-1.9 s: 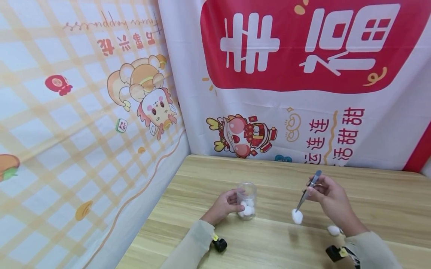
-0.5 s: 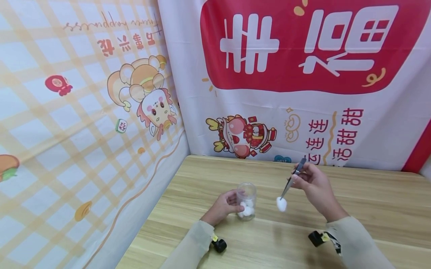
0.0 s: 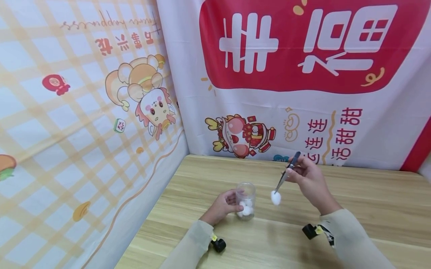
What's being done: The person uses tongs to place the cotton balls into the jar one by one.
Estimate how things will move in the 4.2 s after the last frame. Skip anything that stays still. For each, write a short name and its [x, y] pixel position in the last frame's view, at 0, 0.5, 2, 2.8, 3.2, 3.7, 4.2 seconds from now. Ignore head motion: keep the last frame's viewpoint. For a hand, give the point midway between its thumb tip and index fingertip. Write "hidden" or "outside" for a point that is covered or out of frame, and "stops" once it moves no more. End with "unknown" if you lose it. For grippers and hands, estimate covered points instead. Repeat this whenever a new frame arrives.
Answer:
metal tweezers: [288, 172] [284, 168] [271, 164] [269, 166] [268, 169] [267, 172] [267, 174]
white cotton ball: [276, 198] [272, 194] [257, 188] [252, 187] [250, 189] stops
right hand: [283, 165] [280, 161] [269, 157] [268, 160] [268, 162] [268, 164] [268, 166]

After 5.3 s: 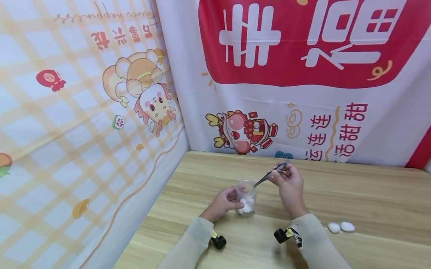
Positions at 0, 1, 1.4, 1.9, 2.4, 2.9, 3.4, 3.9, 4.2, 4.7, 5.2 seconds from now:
metal tweezers: [270, 174] [269, 173] [271, 173] [273, 173] [274, 173] [277, 171] [290, 173] [299, 176] [304, 176] [312, 177] [319, 179]
right hand: [272, 167] [269, 167] [271, 166] [273, 166] [273, 167] [276, 164] [287, 167] [297, 168] [302, 169] [308, 170] [315, 172]

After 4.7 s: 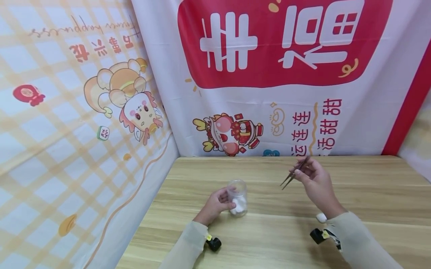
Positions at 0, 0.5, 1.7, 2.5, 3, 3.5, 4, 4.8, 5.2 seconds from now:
metal tweezers: [296, 171] [302, 172] [314, 177] [319, 181] [323, 185] [329, 187] [331, 190] [331, 194] [330, 195]
right hand: [292, 165] [298, 166] [309, 172] [315, 175] [318, 179] [323, 182] [326, 183] [324, 187] [324, 188]

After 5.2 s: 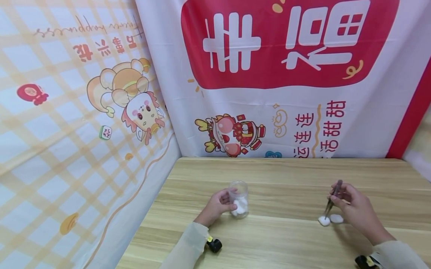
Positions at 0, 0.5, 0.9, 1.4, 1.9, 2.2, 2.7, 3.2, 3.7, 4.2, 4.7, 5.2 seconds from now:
metal tweezers: [333, 198] [332, 200] [329, 201] [329, 202] [329, 200] [329, 198] [328, 195] [328, 191] [324, 188] [321, 185] [317, 182] [313, 177]
white cotton ball: [324, 220] [324, 220] [324, 220] [323, 222] [323, 221] [323, 219] [323, 216] [321, 212] [317, 208] [313, 206] [309, 201] [305, 198]
right hand: [327, 191] [325, 192] [322, 193] [322, 194] [322, 194] [323, 192] [322, 188] [322, 184] [319, 181] [315, 178] [311, 174] [307, 171]

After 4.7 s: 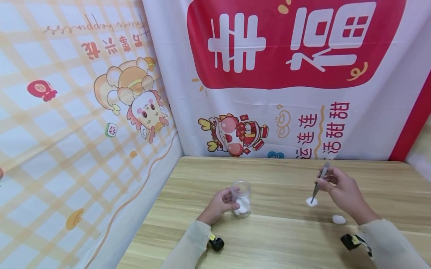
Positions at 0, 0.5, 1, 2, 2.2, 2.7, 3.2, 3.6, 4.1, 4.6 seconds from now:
metal tweezers: [320, 182] [317, 178] [311, 173] [301, 168] [299, 167] [295, 165] [292, 164] [288, 162] [283, 160] [277, 160]
white cotton ball: [312, 202] [308, 198] [302, 193] [292, 187] [289, 186] [285, 185] [282, 184] [277, 181] [272, 179] [265, 179]
right hand: [314, 175] [311, 171] [305, 168] [296, 163] [294, 161] [291, 160] [287, 158] [284, 155] [279, 153] [273, 154]

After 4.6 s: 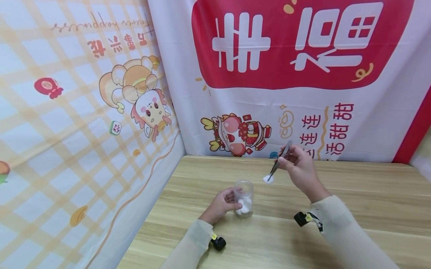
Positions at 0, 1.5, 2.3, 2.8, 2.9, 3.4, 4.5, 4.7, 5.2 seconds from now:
metal tweezers: [280, 161] [267, 163] [264, 165] [264, 167] [263, 168] [262, 171] stops
white cotton ball: [268, 179] [254, 181] [251, 182] [249, 184] [249, 184] [246, 187] stops
right hand: [276, 154] [264, 157] [262, 159] [261, 161] [261, 161] [260, 165] stops

